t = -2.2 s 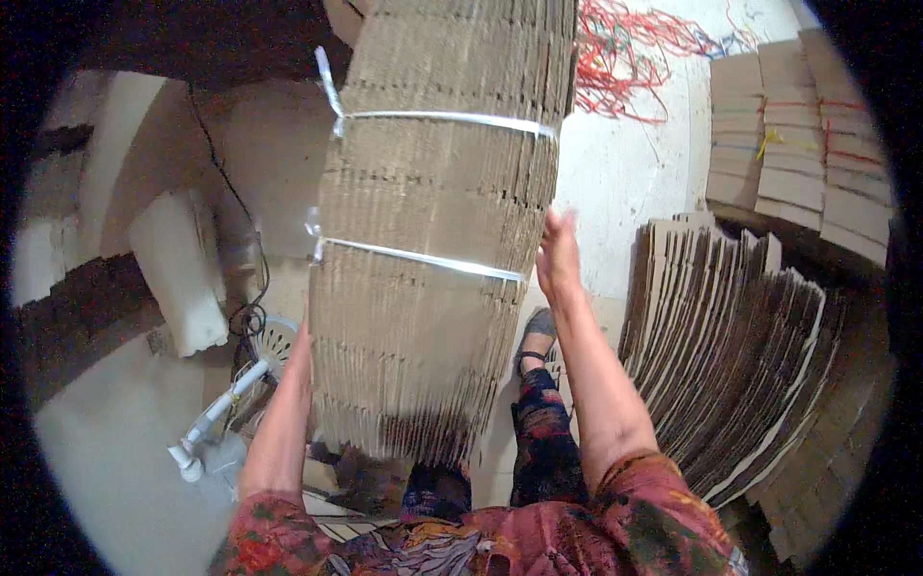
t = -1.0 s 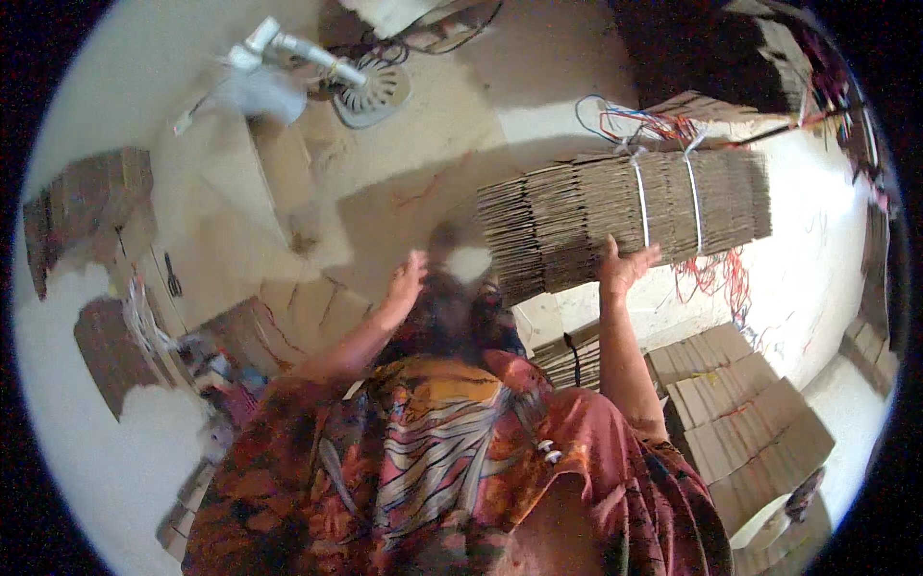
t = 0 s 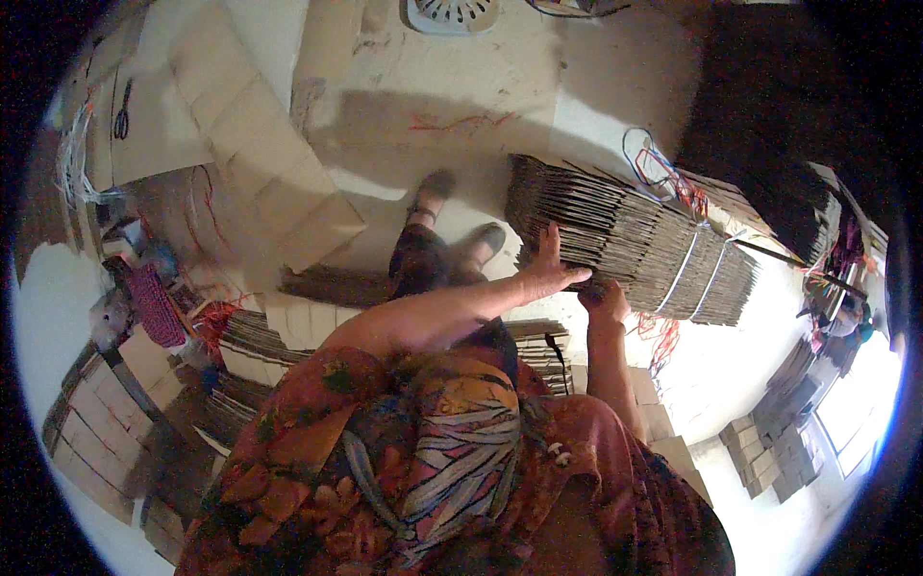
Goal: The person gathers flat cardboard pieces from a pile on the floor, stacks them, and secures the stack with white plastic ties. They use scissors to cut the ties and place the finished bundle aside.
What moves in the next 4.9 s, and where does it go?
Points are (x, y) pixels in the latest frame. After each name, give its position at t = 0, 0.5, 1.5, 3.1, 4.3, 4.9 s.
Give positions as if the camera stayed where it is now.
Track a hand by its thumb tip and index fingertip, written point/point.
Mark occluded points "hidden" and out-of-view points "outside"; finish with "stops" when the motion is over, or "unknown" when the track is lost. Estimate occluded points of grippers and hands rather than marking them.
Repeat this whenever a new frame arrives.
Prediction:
left hand: (580, 274)/(544, 221) (598, 261)/(551, 214) (374, 325)/(371, 310) (243, 348)/(244, 346) (92, 226)/(93, 225) (76, 187)/(72, 185)
right hand: (595, 279)/(593, 276) (596, 279)/(597, 272) (506, 252)/(512, 227) (203, 271)/(213, 259) (155, 192)/(167, 184) (122, 183)/(137, 172)

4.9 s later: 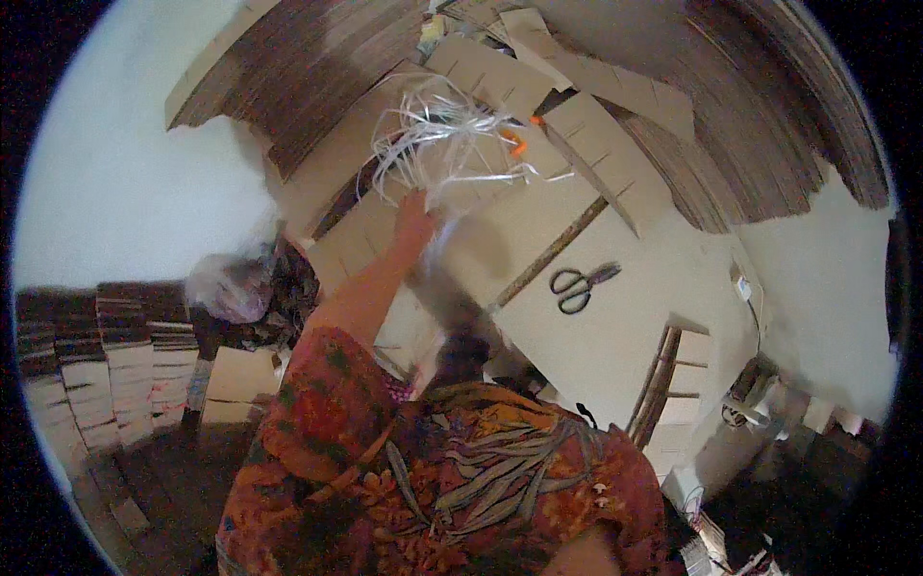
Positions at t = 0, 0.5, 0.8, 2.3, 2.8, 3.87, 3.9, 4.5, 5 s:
bunch of white plastic ties: (437, 137) (443, 149) (458, 166) (619, 262) (640, 273) (650, 307) (648, 304) (650, 316) (632, 324)
left hand: (436, 211)/(426, 191) (438, 155)/(438, 143) (454, 144)/(460, 139) (591, 265)/(585, 269) (652, 279)/(655, 266) (280, 110)/(284, 113) (257, 115)/(259, 119) (148, 87)/(142, 95) (101, 63)/(102, 61)
right hand: (606, 429)/(607, 421) (542, 418)/(550, 411) (561, 352)/(564, 347) (736, 307)/(725, 281) (741, 301)/(730, 273) (760, 351)/(760, 342) (760, 350)/(761, 341) (762, 364)/(763, 357) (752, 379)/(750, 372)

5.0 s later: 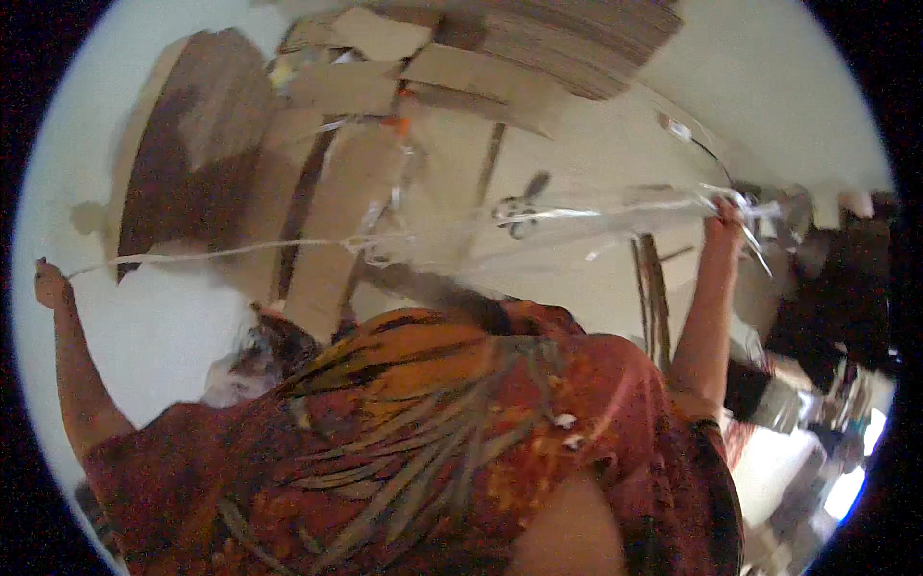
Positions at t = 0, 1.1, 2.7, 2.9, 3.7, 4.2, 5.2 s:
bunch of white plastic ties: (606, 216) (630, 218) (444, 124) (347, 156) stops
left hand: (67, 251)/(67, 249) (575, 173)/(560, 179) (211, 377)/(205, 369) (297, 275)/(292, 265) (421, 265)/(418, 250) (404, 242)/(407, 240) (552, 227)/(567, 238)
right hand: (748, 208)/(743, 202) (745, 207)/(741, 198) outside (340, 190)/(339, 194) (474, 188)/(475, 200) (527, 227)/(521, 236) (556, 256)/(542, 256)

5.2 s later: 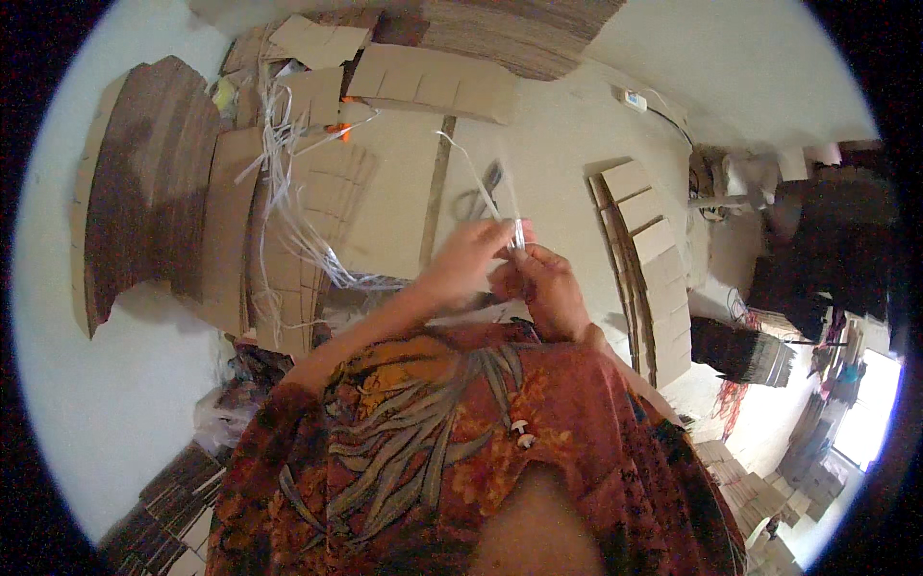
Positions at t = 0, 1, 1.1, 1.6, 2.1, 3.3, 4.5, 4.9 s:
white plastic tie: (498, 202) (510, 201) (480, 177) (436, 196) (400, 300) (526, 306) (554, 267) (571, 271)
white plastic tie: (473, 173) (521, 238) (495, 215) (445, 210) (399, 312) (529, 307) (556, 266) (571, 272)
left hand: (513, 227)/(527, 234) (421, 248)/(423, 245) (339, 222)/(338, 223) (182, 177)/(186, 176) (142, 168)/(138, 155) (428, 224)/(419, 208) (537, 288)/(543, 290) (551, 282)/(553, 300)
right hand: (519, 255)/(503, 257) (651, 181)/(646, 186) (699, 183)/(695, 183) (766, 305)/(767, 298) (760, 411)/(757, 408) (613, 324)/(604, 335) (576, 263)/(570, 268) (582, 249)/(582, 250)

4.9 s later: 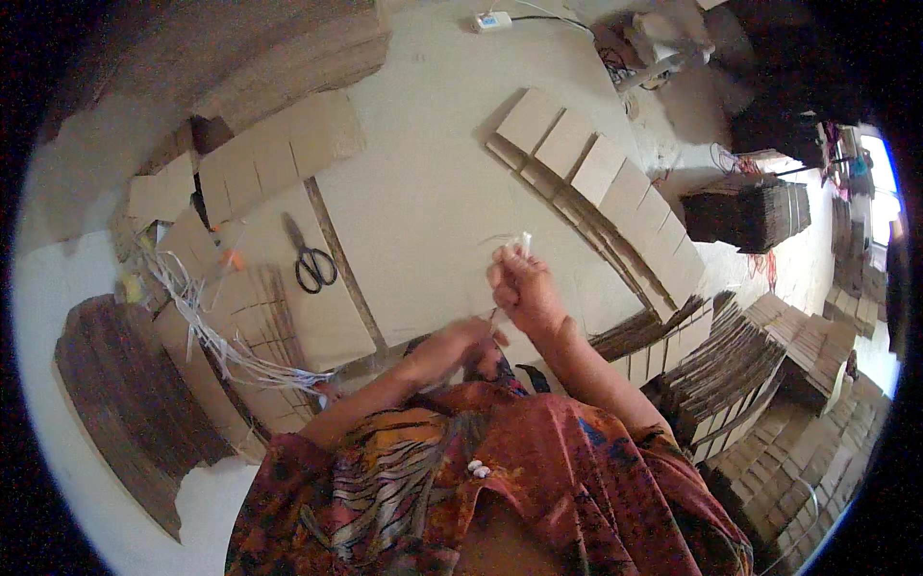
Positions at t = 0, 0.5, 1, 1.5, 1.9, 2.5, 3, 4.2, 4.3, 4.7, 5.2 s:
white plastic tie: (495, 310) (442, 290) (411, 217) (411, 123) (390, 154) (376, 81) stops
white plastic tie: (495, 314) (443, 261) (411, 209) (414, 112) (395, 139) (364, 82) stops
stack of slotted cardboard pieces: (603, 199) (603, 199) (603, 199) (603, 199) (603, 199) (585, 187) (565, 192) (545, 171) stops
left hand: (483, 326)/(498, 336) (220, 356)/(224, 354) (148, 280)/(139, 278) (202, 257)/(192, 243) (221, 249)/(203, 229) (457, 206)/(445, 180) (534, 208)/(497, 199) (485, 54)/(466, 31) (489, 46)/(470, 20) (494, 36)/(477, 20) (495, 34)/(477, 21)
right hand: (501, 267)/(502, 268) (639, 185)/(638, 191) (623, 122)/(620, 120) (588, 100)/(589, 104) (605, 147)/(619, 145) (637, 221)/(648, 206) (606, 222)/(618, 210) (546, 100)/(545, 82) (528, 55)/(522, 38) (496, 13)/(487, 10) (488, 21)/(482, 19)

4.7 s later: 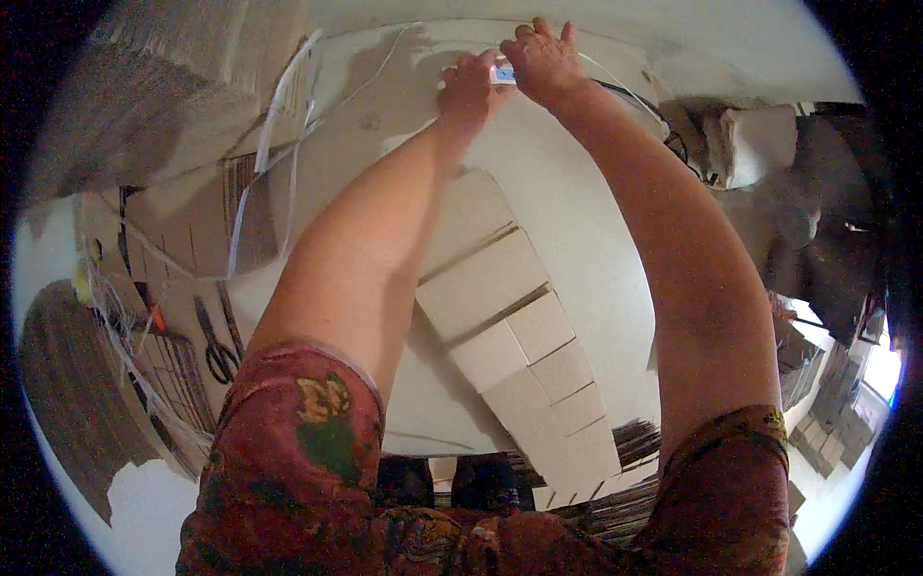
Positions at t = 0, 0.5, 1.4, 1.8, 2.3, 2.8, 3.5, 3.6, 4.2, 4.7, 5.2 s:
white plastic tie: (298, 151) (298, 151) (298, 151) (298, 151) (298, 151) (298, 151) (298, 151) (298, 151) (450, 211) (534, 274) (566, 280)
white plastic tie: (274, 161) (274, 161) (274, 161) (274, 161) (274, 161) (274, 161) (274, 161) (274, 161) (421, 241) (394, 301) (394, 301)
stack of slotted cardboard pieces: (512, 331) (512, 331) (512, 331) (510, 341) (518, 347) (512, 353) (583, 375) (594, 381) (579, 385) (599, 388) (620, 388)
left hand: (512, 93)/(494, 59) (513, 92)/(493, 62) (504, 114)/(469, 73) (313, 266)/(301, 239) (358, 380)/(358, 357) (336, 239)/(305, 208) (362, 244)/(337, 209) (286, 216)/(263, 192) (422, 307)/(410, 285) (516, 356)/(517, 345) (354, 378)/(340, 351)
right hand: (521, 60)/(509, 51) (508, 69)/(501, 61) (592, 75)/(583, 51) (561, 355)/(589, 323) (561, 378)/(577, 354) (553, 394)/(564, 373) (592, 458)/(605, 439) (597, 456)/(616, 441) (572, 459)/(617, 439) (583, 469)/(620, 451) (591, 465)/(626, 447)

